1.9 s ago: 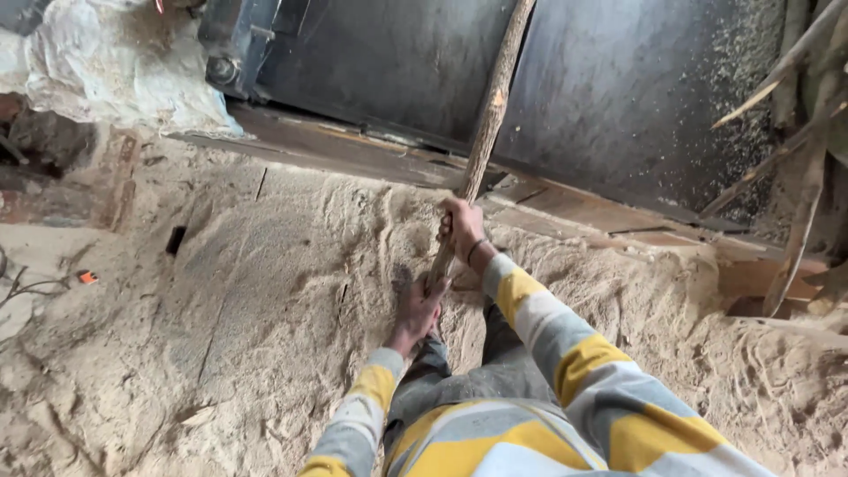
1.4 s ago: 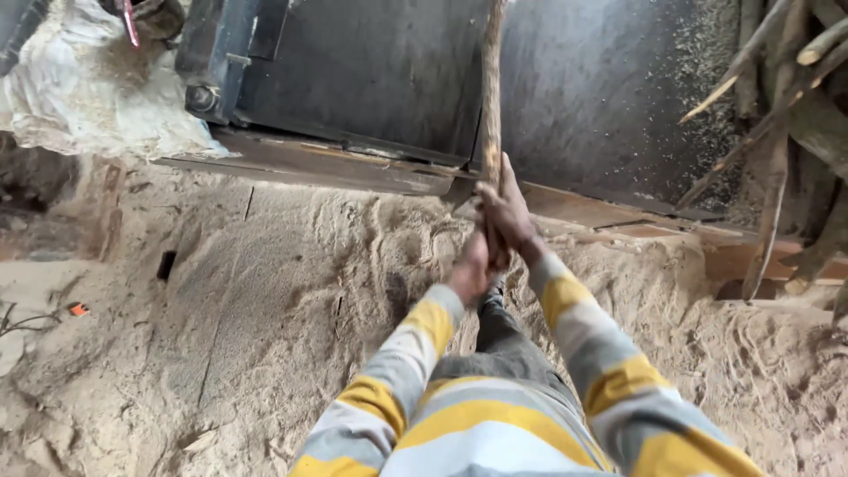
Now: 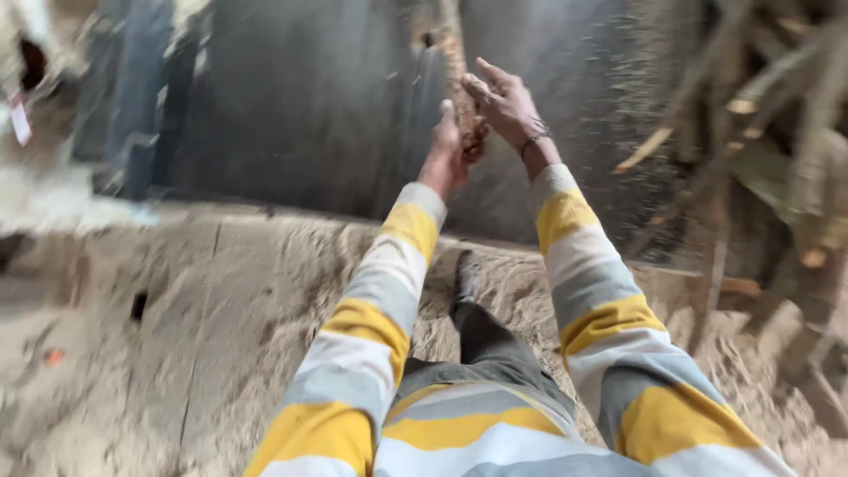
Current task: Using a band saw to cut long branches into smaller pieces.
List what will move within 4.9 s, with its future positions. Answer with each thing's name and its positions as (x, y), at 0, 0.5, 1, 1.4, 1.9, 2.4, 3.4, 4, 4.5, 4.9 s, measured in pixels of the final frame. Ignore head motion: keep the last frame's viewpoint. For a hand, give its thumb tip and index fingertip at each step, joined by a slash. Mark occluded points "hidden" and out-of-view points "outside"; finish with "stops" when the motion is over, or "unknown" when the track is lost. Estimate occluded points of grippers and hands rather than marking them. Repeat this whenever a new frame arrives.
rough brown bark branch: (454, 60) outside hidden hidden hidden hidden hidden hidden hidden hidden
pale curved branch: hidden outside (551, 131) (394, 218) (378, 125) (381, 38) hidden hidden hidden hidden
thin branch with pointed tip: (689, 86) (689, 86) (689, 86) (689, 86) (689, 86) (667, 77) (440, 189) (399, 151) (399, 88) (368, 22)
left hand: (449, 106)/(475, 120) (515, 267)/(518, 276) (507, 301)/(513, 285) (414, 364)/(411, 359) (381, 228)/(391, 235) (356, 199)/(350, 196) (388, 377)/(403, 383) (354, 327)/(375, 345) (360, 195)/(379, 215) (334, 85)/(346, 89)
right hand: (472, 80)/(484, 55) (789, 109)/(846, 81) (554, 201)/(519, 199) (402, 279)/(397, 298) (387, 157)/(375, 184) (663, 85)/(693, 77) (391, 306)/(393, 304) (369, 239)/(363, 262) (376, 124)/(364, 143) (487, 154)/(475, 162)

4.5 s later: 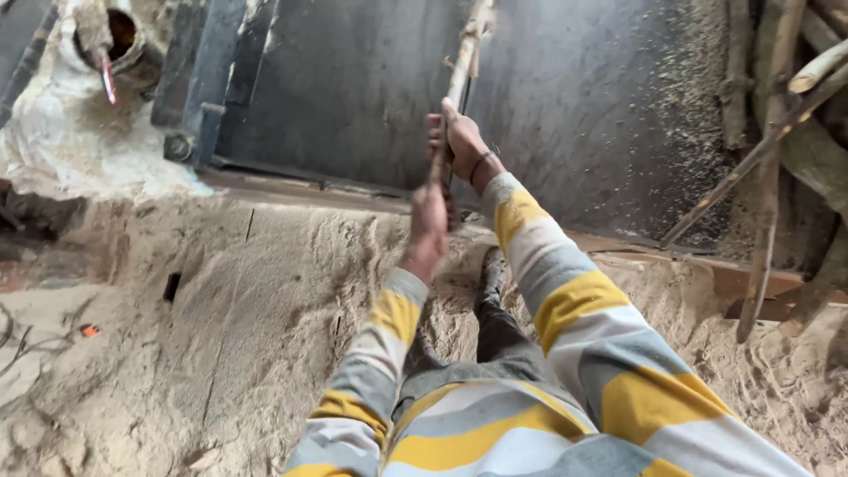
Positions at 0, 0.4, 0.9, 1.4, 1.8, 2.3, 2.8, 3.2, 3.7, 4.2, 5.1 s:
thin branch with pointed tip: (460, 77) (433, 12) (386, 48) (386, 48) (386, 48) hidden hidden hidden hidden hidden hidden
long thin crooked branch: (749, 162) (749, 162) (780, 152) (689, 178) (442, 280) (362, 233) (426, 118) (503, 132) (544, 51) (544, 51) hidden
forked greenish branch: (819, 66) (819, 66) (819, 66) (819, 66) (819, 66) (819, 66) (819, 66) (819, 66) (819, 66) outside (544, 95)
left hand: (432, 168)/(447, 191) (414, 59)/(422, 65) (423, 294)/(405, 290) (504, 285)/(513, 243) outside/(309, 454) outside/(278, 460) (395, 260)/(394, 243) (499, 262)/(500, 254) (559, 141)/(537, 109) (499, 269)/(487, 244) (423, 310)/(415, 284)
right hand: (449, 101)/(433, 121) (562, 135)/(546, 145) (847, 72)/outside (738, 133)/(724, 148) (475, 206)/(468, 226) (381, 199)/(375, 222) (403, 146)/(413, 140) (488, 217)/(509, 175) (745, 121)/(734, 121) (800, 92)/(799, 104) (498, 215)/(501, 209)

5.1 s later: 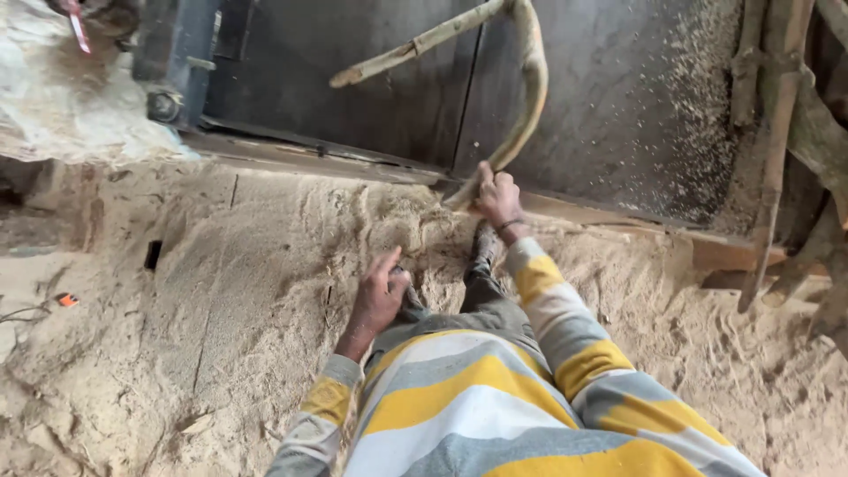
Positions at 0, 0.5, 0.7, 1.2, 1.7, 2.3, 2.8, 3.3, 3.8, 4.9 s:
forked greenish branch: (533, 60) (516, 17) (507, 6) (517, 27) (453, 69) (429, 30) (427, 18) (427, 18) (427, 18) hidden
long slender bent branch: (780, 133) (780, 133) (780, 133) (780, 133) (780, 133) (780, 133) (780, 133) (768, 122) (673, 164) (368, 210)
left hand: (405, 274)/(397, 248) (409, 265)/(399, 240) (408, 259)/(398, 234) (438, 233)/(410, 200) (416, 162)/(433, 181) (415, 113)/(426, 132) (367, 102)/(347, 106) (495, 267)/(485, 252) (502, 337)/(494, 325) (287, 398)/(277, 366)
right hand: (482, 182)/(484, 177) (502, 71)/(507, 70) (498, 53)/(503, 49) (499, 78)/(508, 71) (426, 162)/(439, 133) (430, 116)/(424, 95) (624, 153)/(630, 132) (722, 176)/(717, 182) (570, 230)/(566, 241) (387, 151)/(376, 173)

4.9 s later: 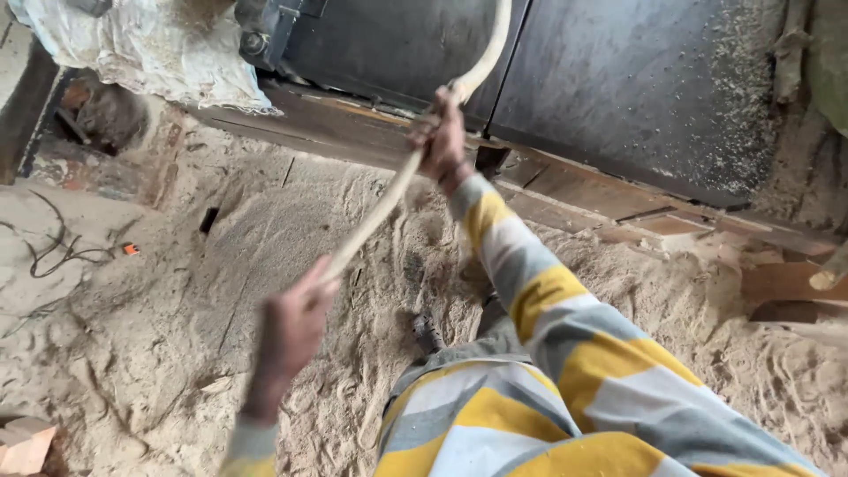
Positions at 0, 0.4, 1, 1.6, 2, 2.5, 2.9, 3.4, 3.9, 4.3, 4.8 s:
long slender bent branch: (431, 133) (534, 78) (569, 3) outside hidden hidden hidden hidden hidden hidden hidden
straight branch with knobby end: (791, 46) (791, 46) (791, 46) (734, 21) (604, 85) (522, 132) (441, 134) (532, 91) (557, 34) (577, 34) outside
left hand: (339, 284)/(332, 258) (526, 233)/(523, 232) (579, 92)/(563, 57) (534, 216)/(527, 193) (529, 254)/(521, 207) (427, 306)/(435, 271) (395, 350)/(396, 306) (509, 244)/(505, 201) (550, 145)/(542, 112) (549, 133)/(553, 93) (611, 149)/(609, 115)
right hand: (452, 86)/(439, 106) (507, 167)/(537, 135) (642, 72)/(643, 72) (706, 80)/(686, 85) (535, 198)/(583, 171) (446, 270)/(479, 241) (412, 293)/(417, 265) (510, 192)/(534, 171) (547, 89)/(563, 81) (566, 108)/(591, 95) outside

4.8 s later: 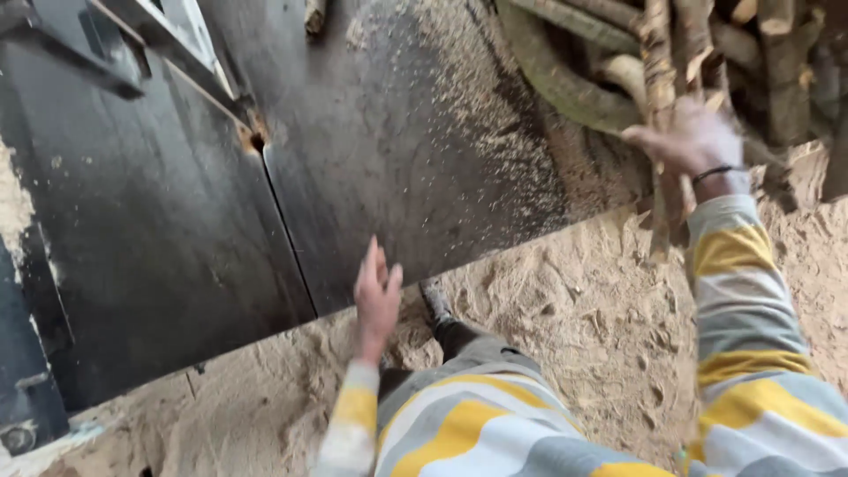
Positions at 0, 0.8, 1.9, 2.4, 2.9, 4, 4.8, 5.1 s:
thick branch with side stub: (693, 40) outside (691, 13) (538, 140) (491, 144) (303, 248) (158, 389) (119, 368)
left hand: (396, 269)/(371, 239) (388, 315)/(369, 288) (403, 303)/(394, 273) (463, 302)/(496, 283) (533, 276)/(516, 264) (431, 418)/(423, 415) outside outside
right hand: (648, 111)/(690, 112) (599, 29)/(602, 9) (649, 186)/(664, 177) (517, 203)/(553, 171) (515, 405)/(504, 395) (533, 425)/(528, 417) outside/(267, 442) (228, 452)/(239, 395)

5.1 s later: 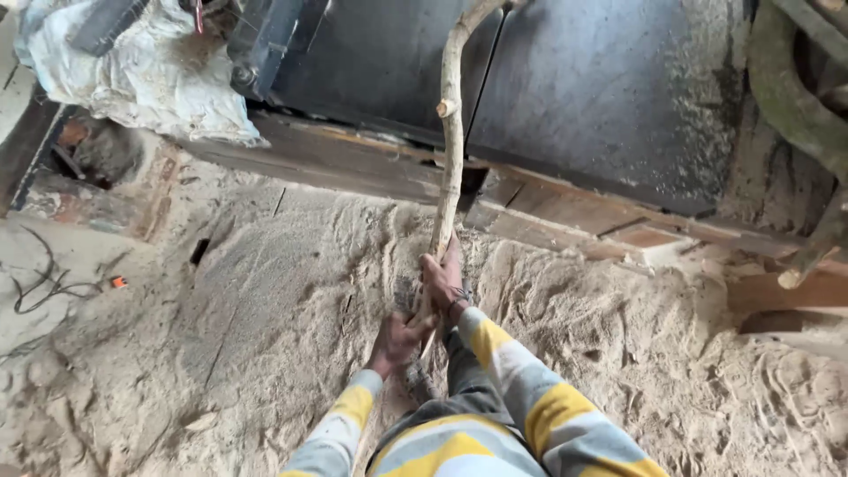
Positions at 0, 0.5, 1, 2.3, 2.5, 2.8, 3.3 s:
thick branch with side stub: (452, 133) (456, 91) (490, 116) (468, 145) (473, 130) (480, 100) (485, 78)
left hand: (435, 321)/(417, 341) (445, 235)/(460, 254) (468, 275)/(497, 279) (411, 348)/(418, 334) (441, 320)/(444, 317) (471, 269)/(472, 274) (473, 234)/(472, 221)
right hand: (426, 259)/(456, 230) (449, 176)/(489, 134) (470, 253)/(502, 209) (399, 279)/(421, 241) (427, 263)/(458, 223) (450, 213)/(482, 177) (464, 180)/(498, 162)

